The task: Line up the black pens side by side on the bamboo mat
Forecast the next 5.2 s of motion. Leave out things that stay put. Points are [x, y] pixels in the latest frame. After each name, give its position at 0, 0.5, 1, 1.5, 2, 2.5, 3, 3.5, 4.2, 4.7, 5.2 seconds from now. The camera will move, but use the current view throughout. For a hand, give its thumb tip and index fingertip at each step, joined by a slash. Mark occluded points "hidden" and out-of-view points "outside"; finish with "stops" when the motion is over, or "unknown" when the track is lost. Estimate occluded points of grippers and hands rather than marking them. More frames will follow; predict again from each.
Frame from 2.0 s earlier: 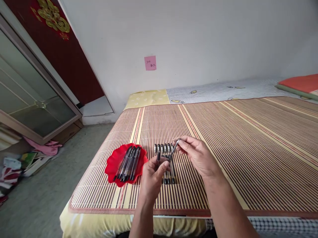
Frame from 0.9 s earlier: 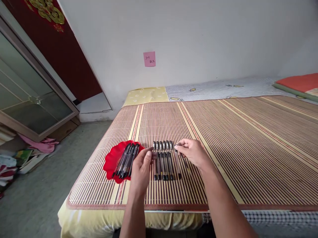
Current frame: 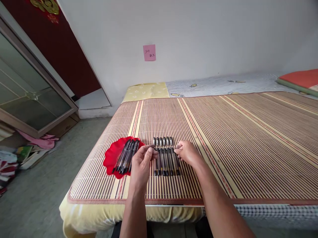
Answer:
left hand: [153, 146]/[155, 146] [154, 147]/[156, 147] [155, 147]/[156, 147] [156, 147]/[158, 147] [155, 147]/[157, 148] [154, 147]/[156, 147] [157, 149]/[159, 149] [178, 172]/[180, 164] [166, 159]/[174, 156] [173, 167]/[179, 163] [155, 151]/[158, 148]
right hand: [174, 151]/[176, 151] [175, 153]/[175, 153] [174, 153]/[174, 152] [176, 152]/[174, 152] [176, 151]/[173, 151] [176, 150]/[174, 151] [176, 152]/[173, 151] [177, 152]/[174, 151] [178, 152]/[175, 153] [178, 153]/[176, 153] [181, 148]/[170, 137]

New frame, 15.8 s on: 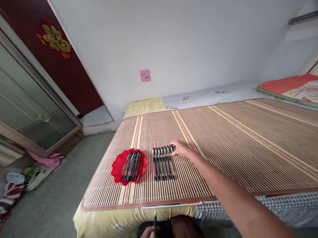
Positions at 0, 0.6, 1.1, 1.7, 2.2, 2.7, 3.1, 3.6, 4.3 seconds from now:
black gel pen with clear barrel: hidden hidden [154, 232] outside outside outside outside outside [164, 230]
right hand: [172, 155]/[169, 145] [172, 155]/[169, 145] [175, 165]/[172, 163] outside/[167, 236] outside outside outside [171, 237]/outside [193, 194]/[188, 190]

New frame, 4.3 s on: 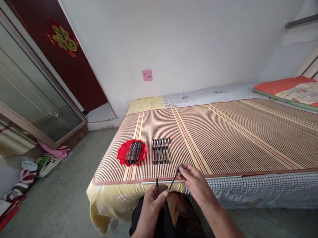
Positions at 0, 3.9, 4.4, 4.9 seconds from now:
black gel pen with clear barrel: [158, 190] [172, 155] stops
right hand: [180, 167]/[178, 167] [174, 154]/[171, 151] stops

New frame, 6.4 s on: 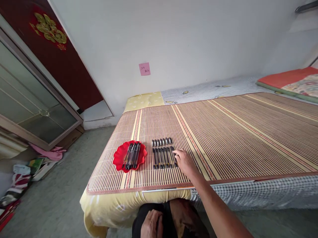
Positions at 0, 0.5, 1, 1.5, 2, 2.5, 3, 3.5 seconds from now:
right hand: [177, 155]/[172, 152] [175, 156]/[171, 152] [174, 156]/[171, 153] [174, 157]/[171, 153] [175, 156]/[172, 151] [178, 157]/[172, 152] [181, 161]/[172, 153] [179, 166]/[172, 155]

